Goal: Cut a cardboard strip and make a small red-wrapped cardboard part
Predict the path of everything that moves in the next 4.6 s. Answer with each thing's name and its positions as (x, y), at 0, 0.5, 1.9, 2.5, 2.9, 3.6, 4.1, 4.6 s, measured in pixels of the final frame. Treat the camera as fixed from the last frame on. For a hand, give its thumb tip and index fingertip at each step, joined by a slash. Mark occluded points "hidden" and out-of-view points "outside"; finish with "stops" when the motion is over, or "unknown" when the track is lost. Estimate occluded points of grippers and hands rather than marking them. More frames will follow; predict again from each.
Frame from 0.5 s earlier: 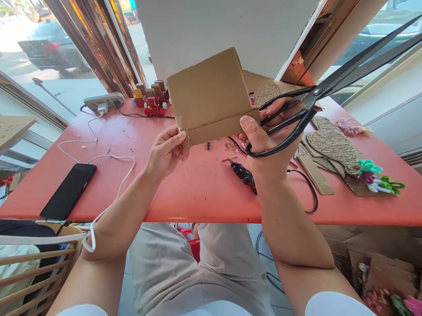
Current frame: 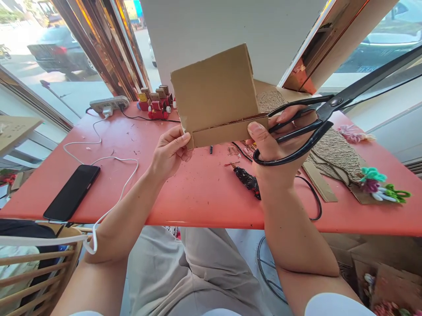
brown cardboard sheet: (215, 90) (125, 96) (274, 132) stops
narrow cardboard strip with red back: (228, 133) (306, 100) (210, 151) (179, 142) (159, 140) stops
black-handled scissors: (326, 109) (385, 117) hidden (218, 124) (198, 132) (190, 154) stops
left hand: (203, 134)/(186, 146) (139, 126)/(125, 146) (204, 160)/(200, 158) (192, 145)/(185, 145) (183, 132)/(178, 137) stops
right hand: (246, 121)/(272, 124) (330, 110)/(349, 122) unknown

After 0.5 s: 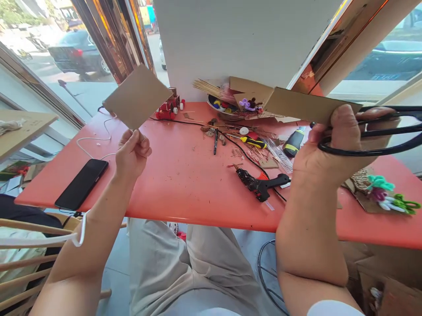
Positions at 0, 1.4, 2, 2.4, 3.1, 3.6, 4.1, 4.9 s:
brown cardboard sheet: (137, 97) (278, 137) stops
narrow cardboard strip with red back: (310, 106) (214, 151) (184, 141) (166, 138) (165, 140) stops
black-handled scissors: (389, 126) hidden (223, 126) (203, 133) (194, 153) stops
left hand: (148, 125)/(134, 143) (208, 160)/(203, 158) (197, 145)/(190, 145) (189, 132)/(183, 137) (187, 130)/(180, 135) (187, 132)/(181, 137) (188, 132)/(181, 139) (189, 132)/(183, 140)

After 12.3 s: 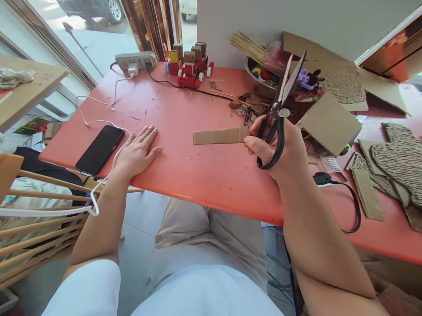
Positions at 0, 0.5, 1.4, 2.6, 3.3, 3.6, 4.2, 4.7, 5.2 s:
narrow cardboard strip with red back: (222, 136) (212, 166) stops
black-handled scissors: (277, 111) (245, 164) (219, 131) (208, 126) stops
black marker pen: (247, 118) (247, 118) (247, 118) (227, 183) (253, 197) (247, 194) (246, 194) (227, 195) (218, 191)
left hand: (154, 147)/(154, 130) (166, 161)/(162, 168) (196, 179)/(204, 168) (202, 193)/(208, 175) (207, 196)/(209, 171) (209, 199)/(209, 171) (207, 197)/(210, 171) (198, 199)/(199, 170) (199, 200)/(200, 171)
right hand: (237, 141)/(251, 134) (231, 174)/(239, 169) (222, 146)/(223, 142) (229, 182)/(226, 179) (242, 179)/(236, 198) (232, 180)/(230, 195) (234, 179)/(232, 196) (211, 181)/(216, 196) (205, 182)/(210, 193)

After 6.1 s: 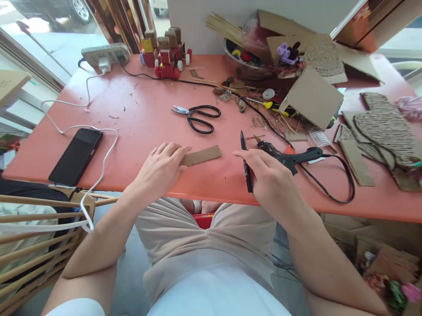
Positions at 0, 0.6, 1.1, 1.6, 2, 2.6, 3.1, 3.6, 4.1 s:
narrow cardboard strip with red back: (199, 156) (208, 122) (219, 112) (220, 122) (219, 123) (221, 127) (226, 129) (234, 127) (228, 125)
black marker pen: (246, 162) (245, 145) stops
left hand: (178, 162)/(189, 147) (200, 130)/(191, 133) (227, 102)/(219, 98) (231, 114)/(219, 110) (222, 115)/(215, 112) (225, 113)/(214, 112) (237, 98)/(225, 125) (243, 111)/(225, 122) (238, 102)/(217, 116)
right hand: (253, 167)/(226, 154) (218, 124)/(219, 113) (224, 99)/(225, 88) (219, 116)/(225, 109) (217, 115)/(227, 111) (219, 112)/(229, 108) (223, 111)/(229, 114) (226, 111)/(225, 110) (213, 108)/(220, 119)

